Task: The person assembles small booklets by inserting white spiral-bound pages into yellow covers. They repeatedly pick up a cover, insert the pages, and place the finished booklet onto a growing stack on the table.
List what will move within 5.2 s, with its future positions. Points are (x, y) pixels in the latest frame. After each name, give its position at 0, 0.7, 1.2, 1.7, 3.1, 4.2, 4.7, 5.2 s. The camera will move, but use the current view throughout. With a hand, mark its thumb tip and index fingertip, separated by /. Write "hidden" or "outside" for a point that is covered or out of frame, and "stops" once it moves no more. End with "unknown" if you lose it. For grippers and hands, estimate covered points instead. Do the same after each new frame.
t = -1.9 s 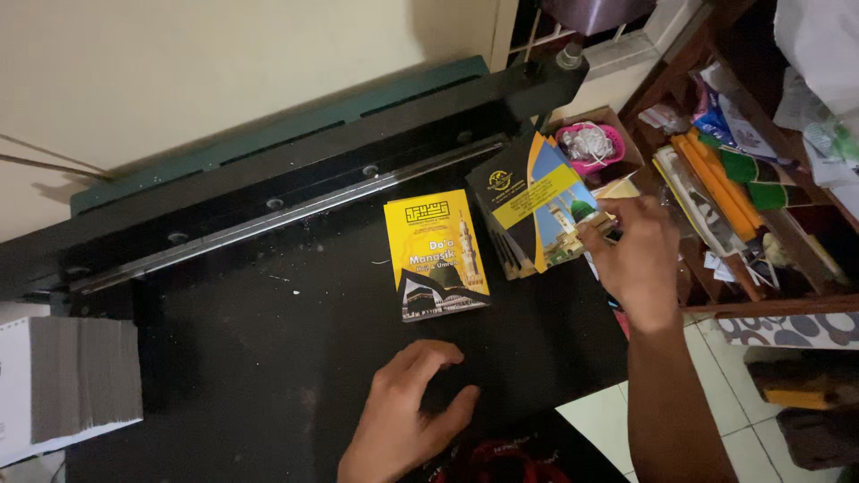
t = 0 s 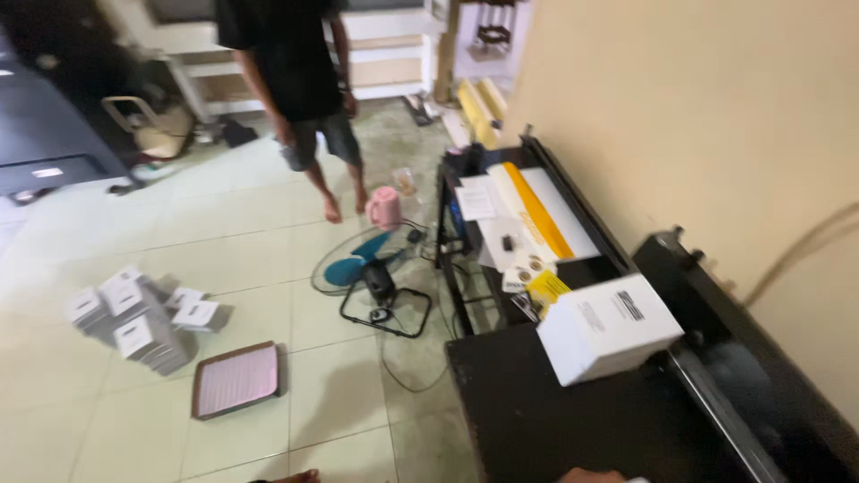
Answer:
white paper sheets: hidden outside (655, 405) (673, 400) outside (506, 411) stops
left hand: outside/(619, 467) (632, 480)/(650, 468) (515, 404)/(510, 354) (512, 396)/(507, 351) outside/(615, 477) outside outside outside

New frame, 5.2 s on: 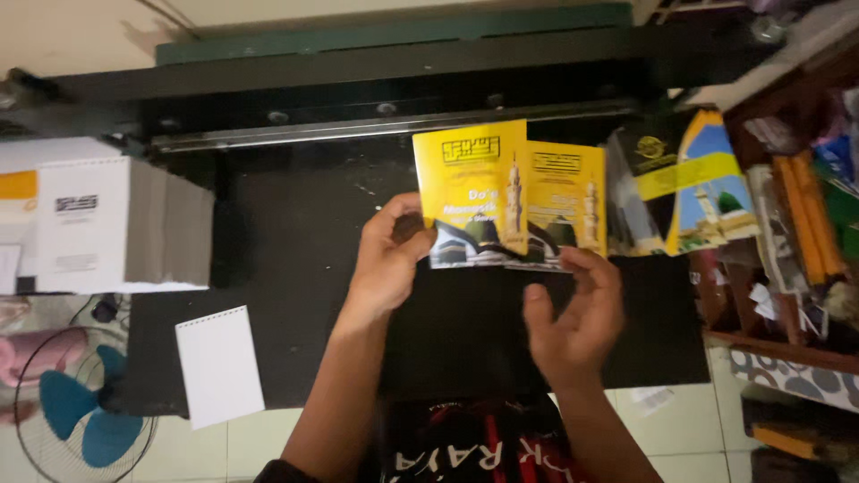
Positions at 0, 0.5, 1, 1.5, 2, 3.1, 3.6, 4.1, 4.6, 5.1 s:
yellow booklet covers: (472, 195) (348, 254) (286, 193) (287, 180) (284, 180) (313, 244) (337, 293) (304, 322) stops
yellow booklet covers: (561, 204) (561, 204) (561, 204) (561, 204) (561, 204) (561, 204) (561, 204) (561, 204) (553, 200) (539, 198)
left hand: (436, 237)/(438, 200) (303, 284)/(300, 255) (305, 337)/(288, 304) (311, 343)/(307, 310) (306, 345)/(305, 312) (288, 347)/(290, 328) (300, 329)/(298, 320) (439, 262)/(425, 238) (521, 213)/(514, 189) (523, 215)/(516, 186)
right hand: (529, 285)/(573, 251) (344, 283)/(367, 235) (276, 216)/(296, 183) (264, 192)/(281, 153) (262, 193)/(278, 150) (310, 275)/(326, 216) (370, 337)/(392, 271) (601, 266)/(621, 239) (586, 261)/(607, 227) (579, 259)/(598, 225)

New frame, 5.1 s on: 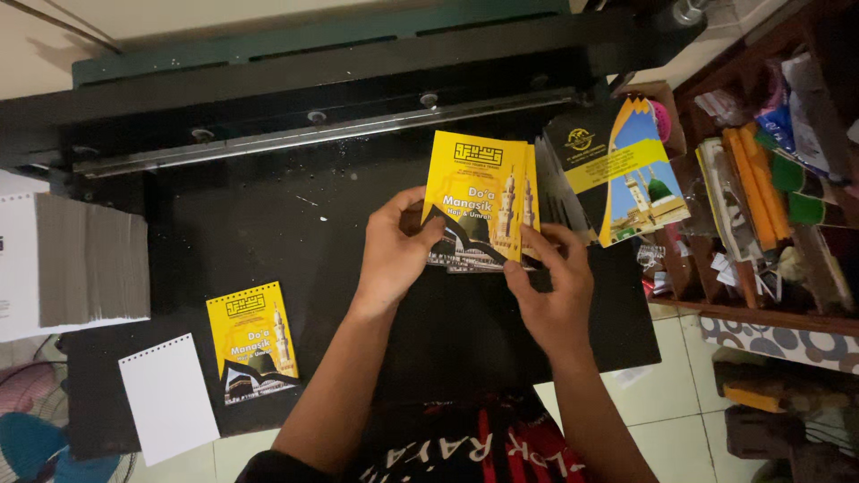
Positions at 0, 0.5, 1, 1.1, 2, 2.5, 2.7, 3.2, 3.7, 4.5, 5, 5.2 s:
yellow booklet covers: (474, 199) (352, 240) (382, 284) (383, 279) (227, 253) (224, 197) (224, 192) (229, 195) (224, 194) (276, 291) (243, 363) (255, 358)
left hand: (452, 220)/(445, 190) (332, 281)/(326, 248) (354, 294)/(343, 284) (356, 295)/(344, 286) (165, 301)/(160, 292) (153, 348)/(134, 326) (172, 337)/(156, 321) (184, 340)/(175, 320) (194, 345)/(186, 328) (131, 378)/(118, 371) (193, 381)/(166, 374) (230, 387)/(194, 372)
right hand: (509, 260)/(526, 225) (383, 301)/(419, 242) (371, 289)/(369, 280) (369, 291)/(368, 284) (224, 281)/(246, 236) (207, 221)/(226, 188) (202, 212)/(216, 174) (203, 214)/(227, 170) (200, 212)/(220, 169) (250, 329)/(282, 274) (274, 381)/(288, 338) (286, 381)/(302, 341)

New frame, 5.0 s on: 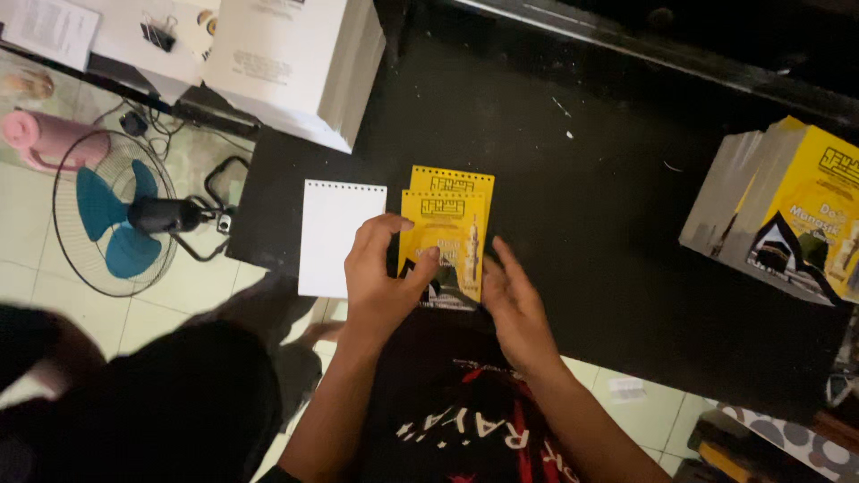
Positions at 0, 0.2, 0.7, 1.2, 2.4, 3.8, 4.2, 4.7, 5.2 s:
yellow booklet covers: (811, 217) (811, 217) (811, 217) (812, 215) (635, 245) (469, 85) (452, 49) stops
left hand: (431, 247)/(408, 227) (452, 268)/(426, 237) (685, 262)/(680, 219) (775, 224)/(772, 200) (616, 235)/(640, 209) (426, 141)/(398, 122) (401, 149)/(378, 138) (444, 159)/(426, 144) (438, 156)/(425, 146)
right hand: (487, 281)/(498, 243) (512, 289)/(518, 254) outside outside (627, 245)/(676, 213) (483, 122)/(510, 95) (464, 82)/(491, 60) (459, 79)/(493, 45) (461, 79)/(494, 45)

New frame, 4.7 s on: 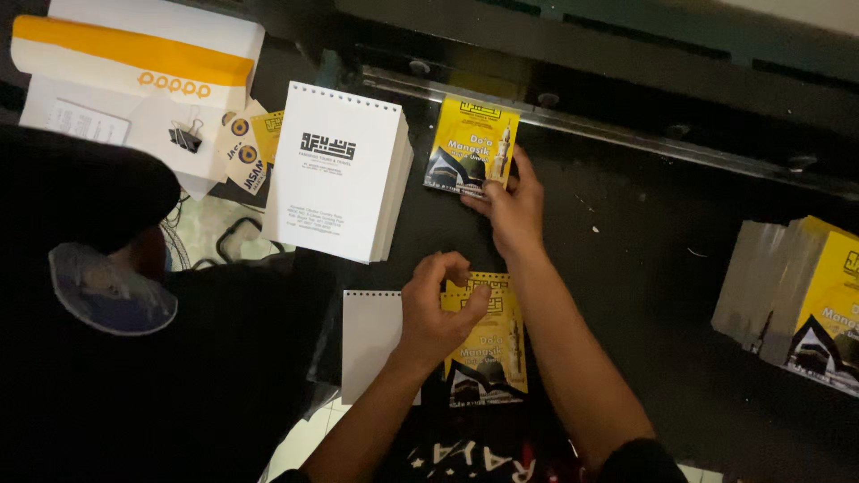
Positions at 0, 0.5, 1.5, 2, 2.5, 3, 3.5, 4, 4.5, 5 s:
yellow booklet covers: (472, 148) (472, 149) (472, 147) (483, 322) (474, 337) stops
yellow booklet covers: (829, 313) (829, 313) (829, 313) (829, 313) (829, 313) (844, 309) (833, 303) (819, 302) (733, 285) (656, 325)
left hand: (485, 287)/(466, 271) (482, 290)/(467, 278) (457, 333)/(443, 325) (443, 345)/(436, 344) (584, 394)/(583, 376) (812, 339)/(785, 290) (816, 333)/(804, 306) (804, 330)/(793, 312) (689, 311)/(704, 300) (663, 345)/(665, 332)
right hand: (484, 186)/(512, 149) (485, 186)/(514, 150) (490, 192)/(512, 155) (513, 377)/(522, 344) outside/(846, 409) outside (858, 363)/outside outside (790, 387)/outside (658, 338)/(685, 328)

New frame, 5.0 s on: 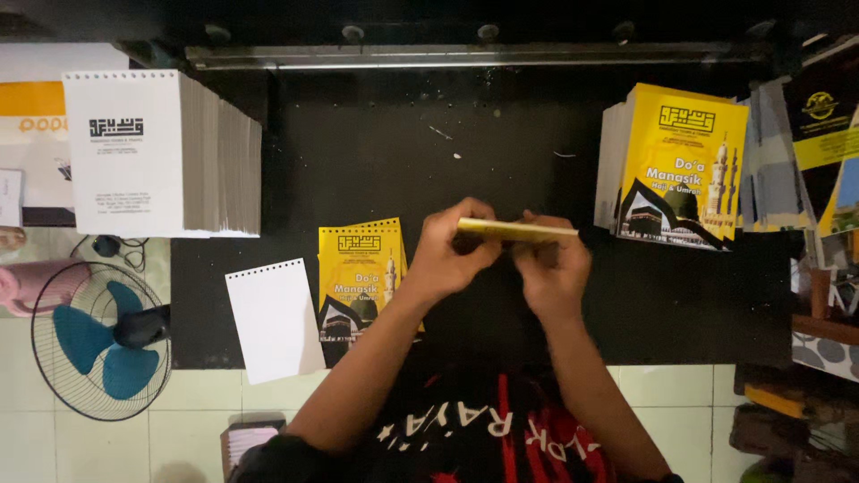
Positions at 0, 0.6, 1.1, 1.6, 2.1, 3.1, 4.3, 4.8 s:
yellow booklet covers: (518, 231) (454, 218) (327, 201) (315, 120) (311, 103) (322, 98) (370, 283) (370, 283)
yellow booklet covers: (675, 166) (675, 166) (675, 166) (675, 166) (675, 166) (675, 166) (675, 166) (653, 168)
left hand: (500, 243)/(495, 229) (450, 235)/(445, 225) (323, 206)/(321, 187) (237, 348)/(229, 350) (131, 337)/(157, 322) (126, 344)/(153, 322) (306, 326)/(300, 310) (651, 179)/(615, 148)
right hand: (513, 241)/(530, 224) (478, 257)/(504, 213) (364, 238)/(381, 188) (338, 150)/(354, 123) (328, 127)/(342, 85) (334, 114)/(351, 69) (698, 308)/(701, 294) (696, 268)/(758, 226)

